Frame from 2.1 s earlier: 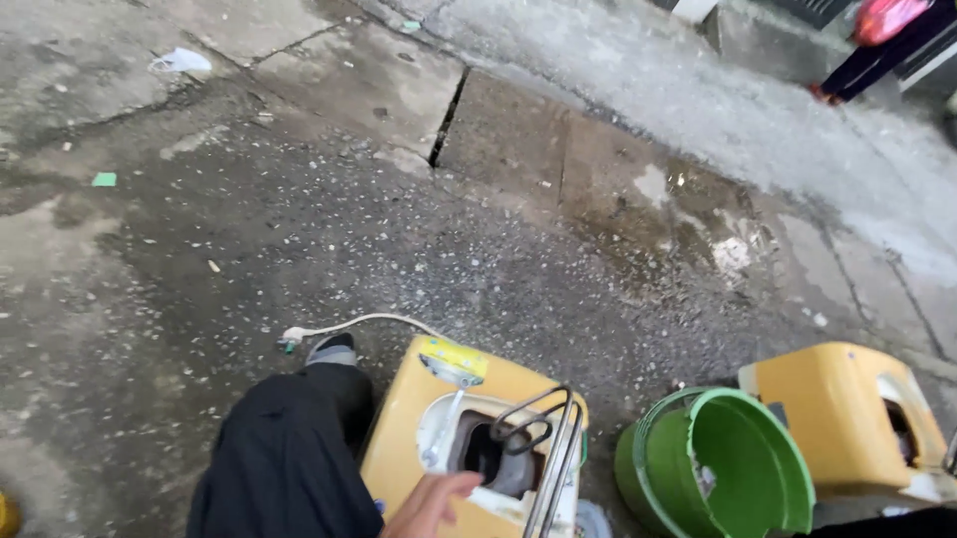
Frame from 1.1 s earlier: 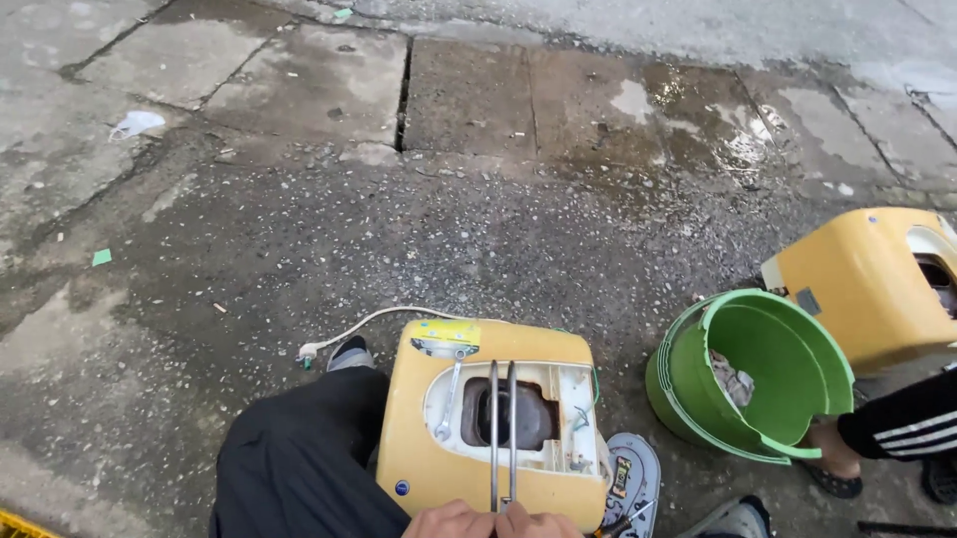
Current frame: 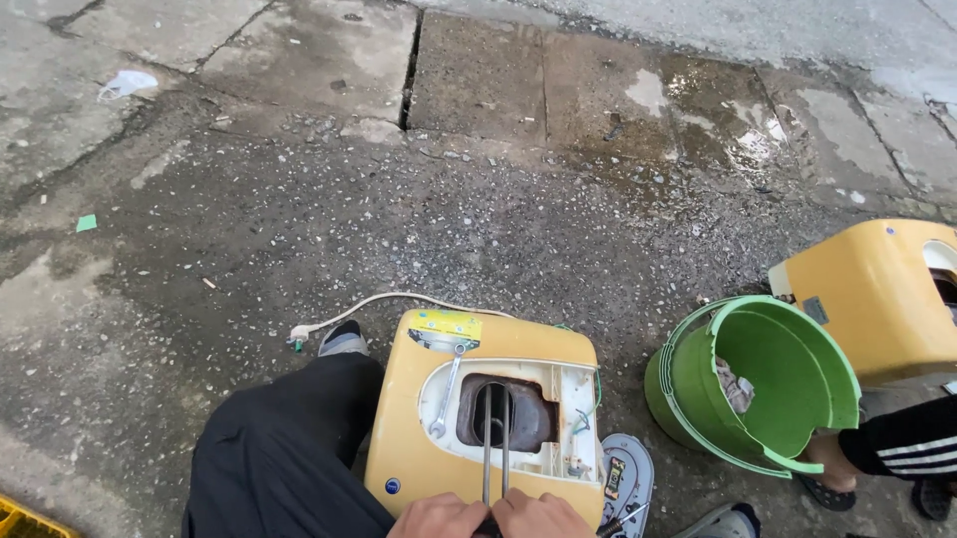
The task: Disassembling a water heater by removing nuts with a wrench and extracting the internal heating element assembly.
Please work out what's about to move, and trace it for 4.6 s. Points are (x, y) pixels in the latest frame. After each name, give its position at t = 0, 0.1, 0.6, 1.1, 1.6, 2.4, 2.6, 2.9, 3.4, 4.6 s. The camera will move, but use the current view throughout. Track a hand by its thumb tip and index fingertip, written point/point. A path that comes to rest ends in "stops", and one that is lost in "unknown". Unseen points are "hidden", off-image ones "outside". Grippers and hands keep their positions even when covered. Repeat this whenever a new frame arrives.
heating element assembly with black oval flange: (495, 460) (496, 457) (496, 462) (500, 418) (504, 413) (507, 414) (504, 413) (500, 409) stops
left hand: (493, 523)/(477, 527) (488, 522)/(472, 520) (480, 485)/(461, 468) (494, 498)/(481, 432) (499, 453)/(480, 402) (500, 461)/(483, 413) (499, 457)/(482, 407) (496, 459)/(480, 406) (503, 461)/(478, 414) (501, 461)/(475, 462)
right hand: (490, 528)/(509, 534) (497, 520)/(512, 523) (523, 469)/(516, 471) (522, 409)/(526, 414) (527, 419)/(528, 421) (524, 413)/(523, 421) (522, 414)/(518, 417) (514, 410)/(514, 411) (511, 412)/(516, 424) (511, 415)/(524, 425)

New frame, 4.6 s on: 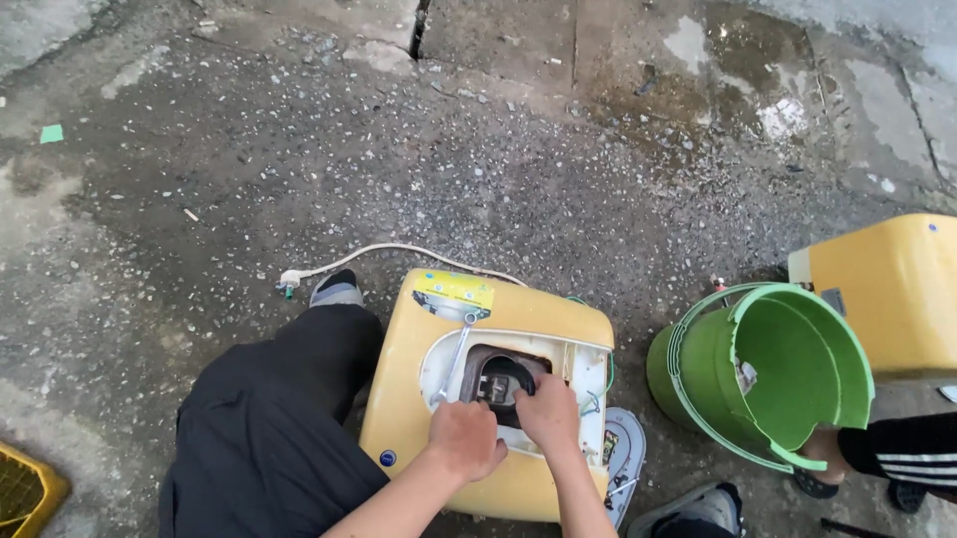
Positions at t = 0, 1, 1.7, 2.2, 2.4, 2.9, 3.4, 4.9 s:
left hand: (506, 441)/(478, 439) (475, 403)/(486, 416) (482, 399)/(489, 408) (490, 395)/(490, 403) (488, 394)/(490, 398) (489, 392)/(488, 403) (497, 395)/(482, 401) (496, 410)/(480, 413)
right hand: (521, 393)/(536, 407) (511, 388)/(502, 366) (506, 382)/(515, 371) (509, 373)/(521, 371) (514, 375)/(521, 370) (506, 419)/(510, 401) (507, 413)/(510, 424) unknown

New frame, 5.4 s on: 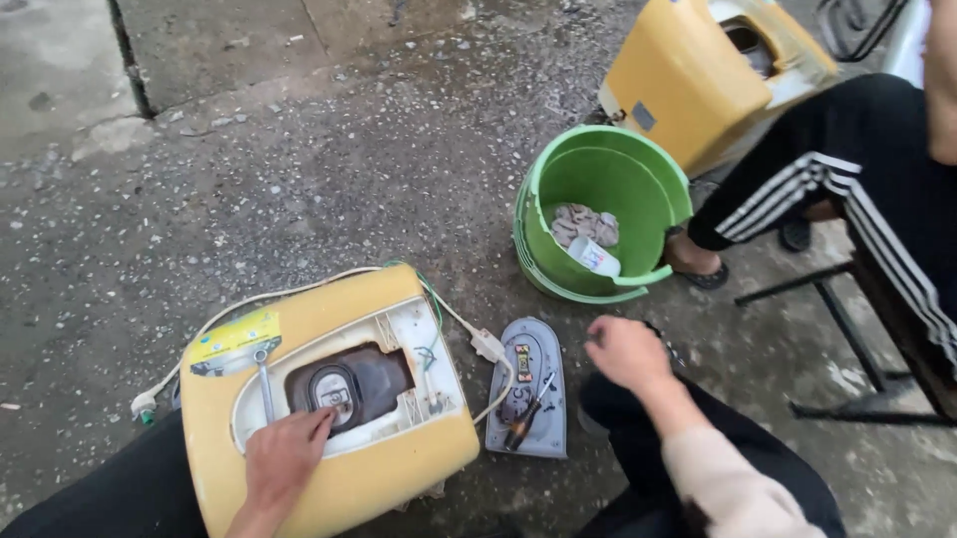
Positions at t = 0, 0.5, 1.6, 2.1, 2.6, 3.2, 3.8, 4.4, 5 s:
small brass-coloured metal bracket: (523, 363) (527, 361) (528, 333) (357, 379) (353, 391) (352, 397) (344, 398) (341, 401) (335, 399)
left hand: (331, 419)/(328, 415) (331, 418)/(331, 412) (317, 422)/(327, 436) (329, 423)/(338, 430) (322, 426)/(331, 436) (325, 426)/(329, 438) (325, 425)/(331, 437) (323, 421)/(326, 436) (320, 420)/(321, 436)
right hand: (591, 347)/(589, 338) (520, 370)/(533, 366) (518, 364)/(531, 361) (344, 407)/(352, 395) (341, 405)/(337, 396) (339, 414)/(330, 389) (328, 407)/(326, 408) (325, 409)/(325, 411) (317, 411)/(312, 413)

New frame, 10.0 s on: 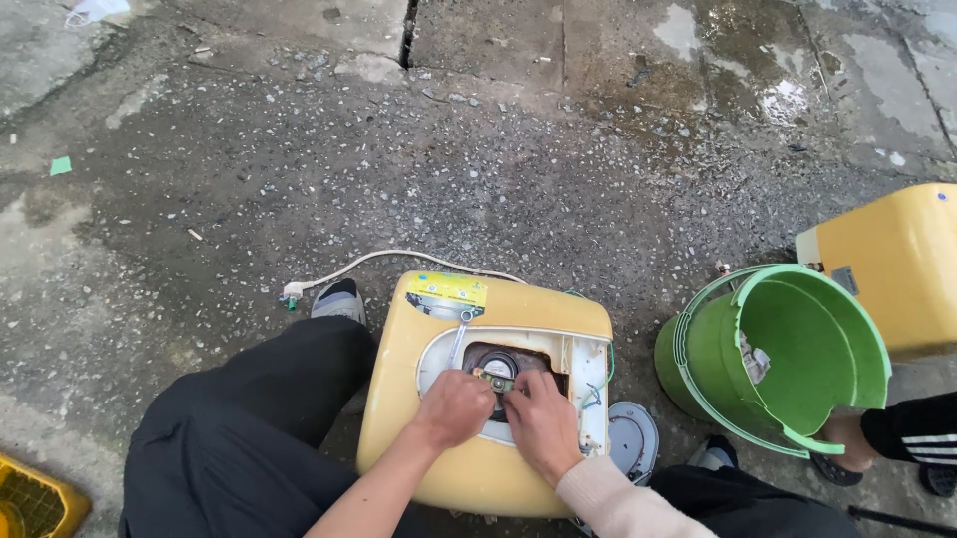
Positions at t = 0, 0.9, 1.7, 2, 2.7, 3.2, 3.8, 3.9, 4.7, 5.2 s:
left hand: (481, 396)/(480, 409) (477, 393)/(477, 377) (478, 393)/(478, 380) (483, 402)/(481, 390) (488, 396)/(486, 406) stops
right hand: (505, 398)/(513, 403) (505, 399)/(514, 406) (504, 400)/(514, 407) (506, 401)/(516, 408) (503, 403)/(514, 409) (509, 402)/(515, 400) (508, 400)/(511, 380) stops

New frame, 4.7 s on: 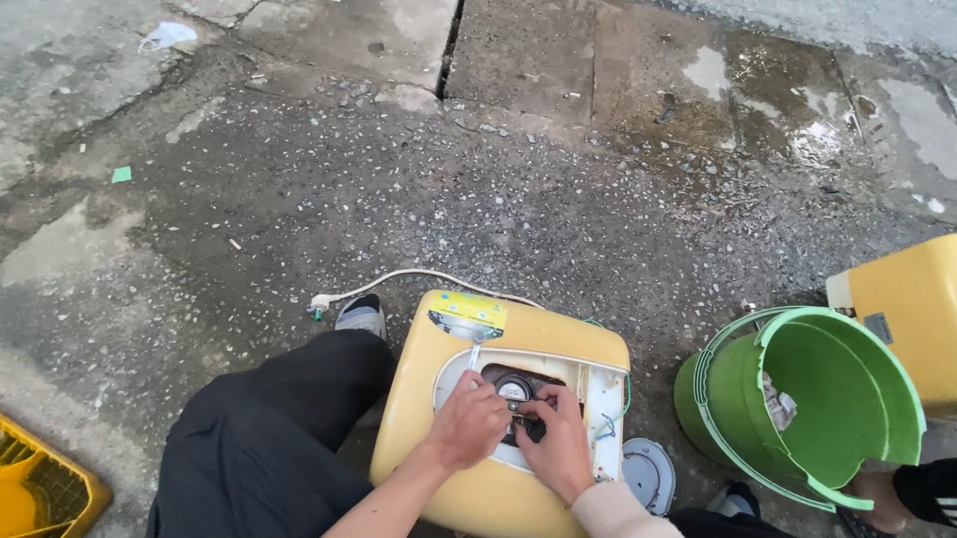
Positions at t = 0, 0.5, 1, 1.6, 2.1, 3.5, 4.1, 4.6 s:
left hand: (506, 413)/(497, 425) (506, 414)/(499, 426) (507, 414)/(501, 425) (505, 414)/(499, 425) (505, 417)/(498, 425) (500, 421)/(508, 389) (489, 411)/(492, 387) (491, 414)/(496, 389)
right hand: (520, 426)/(521, 408) (520, 425)/(521, 409) (520, 425)/(521, 406) (521, 423)/(527, 417) (518, 421)/(523, 428) stops

